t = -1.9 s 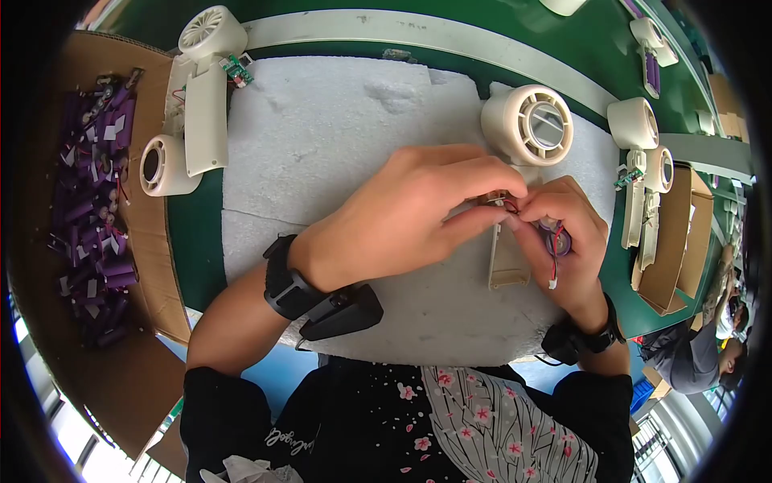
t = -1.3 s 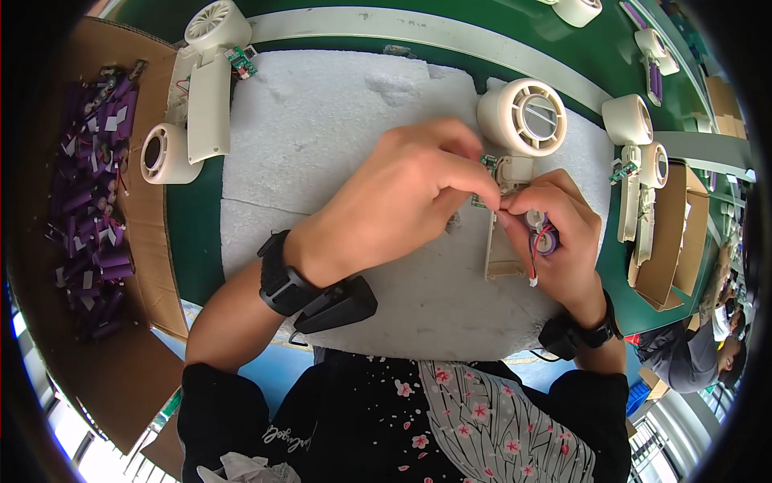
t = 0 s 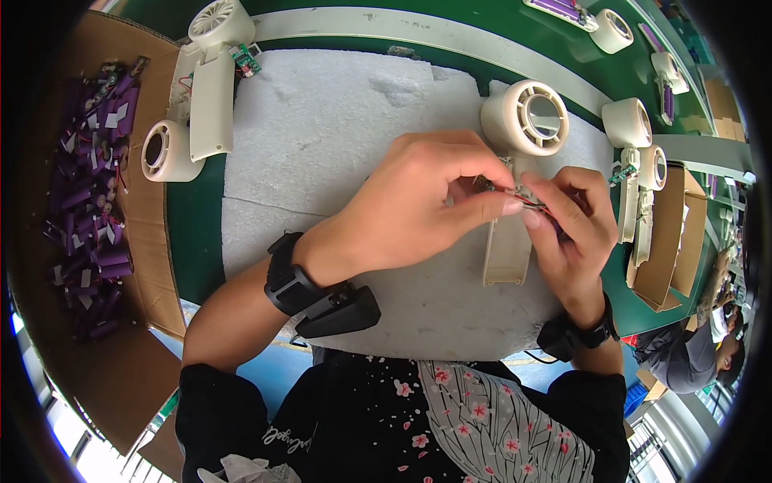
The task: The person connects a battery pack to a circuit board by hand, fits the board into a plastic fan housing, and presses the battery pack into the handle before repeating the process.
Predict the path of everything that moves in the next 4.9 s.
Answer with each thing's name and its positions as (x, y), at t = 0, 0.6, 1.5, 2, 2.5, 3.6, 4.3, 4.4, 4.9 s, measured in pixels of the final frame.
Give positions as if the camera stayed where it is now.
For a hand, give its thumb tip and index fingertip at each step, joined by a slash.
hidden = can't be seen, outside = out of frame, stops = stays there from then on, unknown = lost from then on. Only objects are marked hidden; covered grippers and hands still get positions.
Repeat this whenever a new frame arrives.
purple battery pack: hidden hidden hidden hidden (550, 227) (547, 217) (533, 236) stops
small green circuit board: (487, 186) (477, 191) (493, 181) (507, 184) (516, 187) (523, 186) (515, 180) stops
left hand: (500, 212)/(501, 192) (488, 208)/(494, 196) (482, 199)/(509, 174) (478, 199)/(529, 171) (480, 196)/(527, 168) (484, 192)/(514, 180) (486, 207)/(517, 166) stops
right hand: (520, 207)/(526, 174) (509, 211)/(515, 197) (507, 219)/(508, 201) (506, 213)/(509, 199) (507, 209)/(530, 176) (514, 200)/(523, 158) (520, 193)/(529, 168) stops

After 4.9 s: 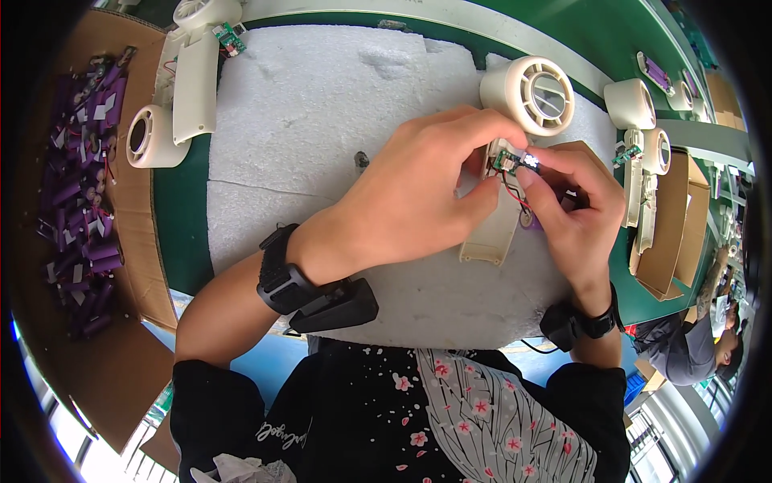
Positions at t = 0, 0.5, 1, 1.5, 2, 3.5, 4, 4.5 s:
cream plastic fan housing: (509, 147) (509, 149) (506, 148) (510, 142) (509, 134) (488, 133) (480, 134) hidden
purple battery pack: (536, 215) (545, 203) (535, 213) (544, 212) (577, 191) (517, 180) stops
small green circuit board: (515, 162) (509, 163) (504, 165) (502, 169) (505, 154) (484, 151) (478, 147) hidden
left hand: (485, 183)/(519, 145) (483, 180)/(517, 146) (480, 179)/(516, 146) (477, 177)/(529, 157) (473, 165)/(514, 142) (456, 166)/(497, 142) (448, 167)/(490, 138) unknown
right hand: (522, 175)/(530, 152) (523, 175)/(526, 151) (523, 175)/(525, 153) (512, 190)/(533, 162) (548, 275)/(587, 243) (544, 202)/(546, 194) (533, 203)/(547, 197) (534, 193)/(538, 185)

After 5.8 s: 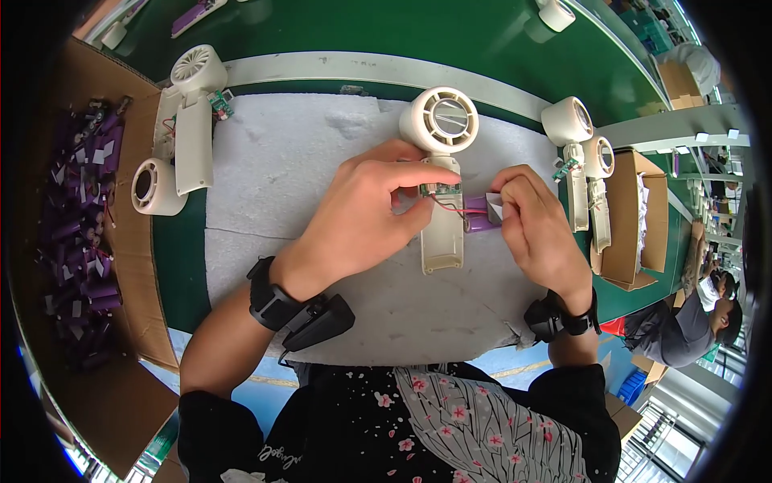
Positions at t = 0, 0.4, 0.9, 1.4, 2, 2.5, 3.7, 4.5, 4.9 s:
cream plastic fan housing: (442, 173) (433, 176) (433, 175) (428, 172) (423, 173) (425, 173) (418, 172) (422, 177) (428, 183)
purple battery pack: (484, 213) (493, 213) (493, 230) (497, 251) (461, 253) (444, 244) (428, 232) (430, 238) (433, 237)
left hand: (422, 200)/(453, 178) (426, 201)/(454, 179) (426, 199)/(457, 176) (430, 201)/(457, 174) (433, 197)/(454, 177) (429, 198)/(456, 178) (436, 225)/(459, 177) (424, 221)/(454, 181) (415, 189)/(457, 173)
right hand: (509, 209)/(511, 203) (649, 199)/(625, 162) (497, 247)/(486, 206) (518, 309)/(472, 203) (470, 297)/(465, 213) (455, 284)/(453, 216) (449, 267)/(460, 223) (440, 271)/(444, 195) (443, 271)/(448, 202)

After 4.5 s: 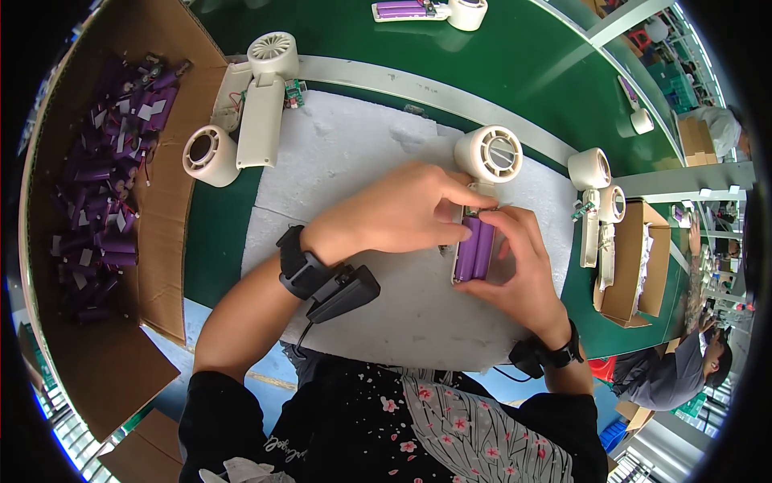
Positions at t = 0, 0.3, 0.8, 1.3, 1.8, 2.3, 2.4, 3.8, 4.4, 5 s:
cream plastic fan housing: (481, 196) (483, 202) (482, 201) (480, 199) (496, 178) (623, 117) stops
purple battery pack: (474, 249) (476, 249) (474, 248) (473, 247) (482, 227) (616, 129) stops
small green circuit board: (475, 211) (482, 211) (474, 210) (475, 209) (491, 183) hidden hidden hidden hidden hidden
cream plastic fan housing: (263, 99) (263, 99) (263, 99) (263, 99) (263, 99) (263, 99) (263, 99) (475, 211) (478, 203) (482, 210)
small green circuit board: (294, 93) (294, 93) (294, 93) (294, 93) (294, 93) (294, 93) (294, 93) (444, 210) (451, 206) (463, 212)
left hand: (460, 238)/(490, 207) (457, 208)/(494, 201) (448, 214)/(490, 205) (447, 213)/(488, 205) (459, 191)/(493, 165) (467, 172)/(488, 151) (461, 163)/(477, 141) (451, 286)/(478, 274) (135, 142)/(139, 117) (461, 255)/(492, 201)
right hand: (464, 286)/(481, 217) (466, 286)/(484, 224) (470, 287)/(480, 231) (475, 285)/(482, 230) (473, 251)/(493, 195) (490, 191)/(492, 158) (491, 189)/(492, 159) (490, 199)/(511, 145) (486, 202)/(508, 150) (545, 200)/(517, 181)

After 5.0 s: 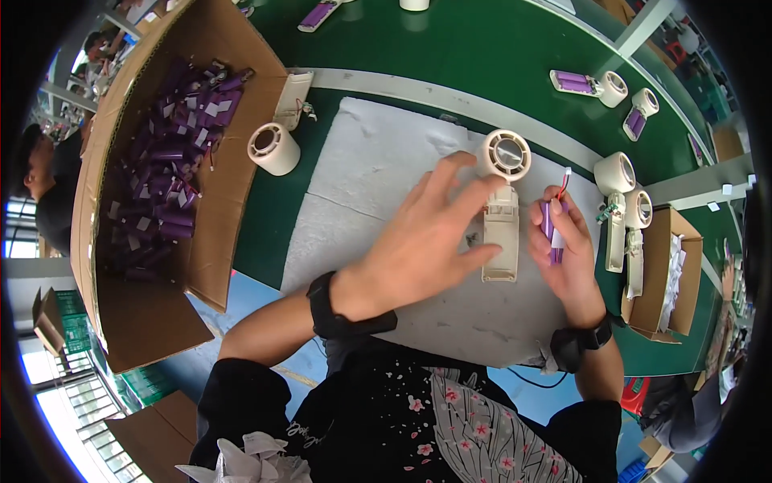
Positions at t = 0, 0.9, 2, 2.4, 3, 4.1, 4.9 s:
cream plastic fan housing: (503, 203) (526, 204) (522, 209) (522, 209) (521, 216) (520, 212) (518, 210)
purple battery pack: (554, 229) (548, 243) (547, 251) (546, 258) (564, 236) (552, 245) (552, 250)
small green circuit board: (489, 208) (505, 216) (497, 211) (500, 221) (495, 210) (496, 204) (499, 202)
left hand: (486, 247)/(510, 193) (494, 239)/(515, 223) (488, 234)/(514, 221) (485, 232)/(512, 230) (494, 241)/(507, 228) (492, 235)/(512, 216) (491, 229)/(508, 203)
right hand: (565, 199)/(541, 183) (519, 236)/(525, 220) (515, 246)/(521, 228) (516, 250)/(522, 236) (537, 231)/(546, 215) (519, 242)/(519, 227) (519, 238)/(520, 230)

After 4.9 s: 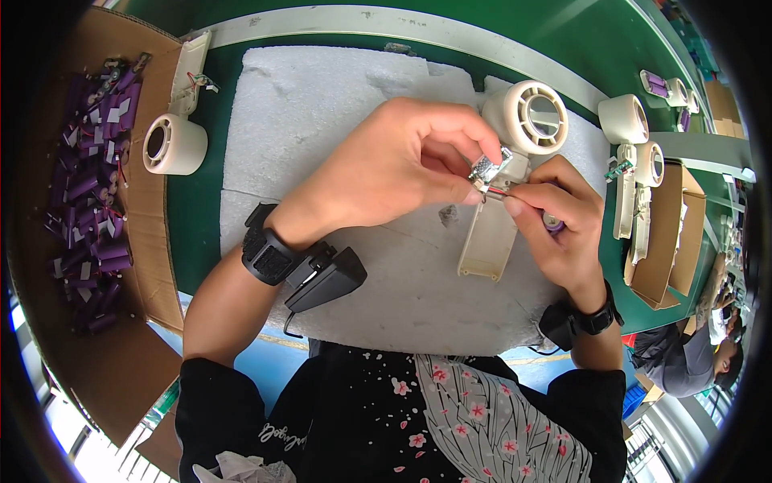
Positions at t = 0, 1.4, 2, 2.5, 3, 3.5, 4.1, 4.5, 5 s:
cream plastic fan housing: (509, 173) (511, 162) (510, 160) (510, 156) (510, 158) (507, 168) stops
purple battery pack: (554, 220) (548, 207) (545, 209) (544, 207) (553, 197) (557, 201) (555, 201) (555, 201) (554, 208)
small green circuit board: (485, 170) (508, 176) (515, 179) (515, 179) (512, 166) (513, 173) (516, 176) (508, 177) (505, 182)
left hand: (472, 199)/(494, 161) (476, 189)/(520, 157) (477, 190)/(503, 171) (478, 189)/(505, 171) (482, 198)/(512, 161) (482, 192)/(506, 150) (480, 196)/(481, 185) (482, 198)/(483, 173) (478, 203)/(494, 166)
right hand: (509, 203)/(510, 193) (503, 193)/(530, 163) (504, 199)/(520, 154) (503, 192)/(515, 156) (505, 184)/(522, 151) (520, 184)/(533, 165) (515, 181)/(530, 171) (515, 186)/(527, 174) (514, 192)/(519, 173)

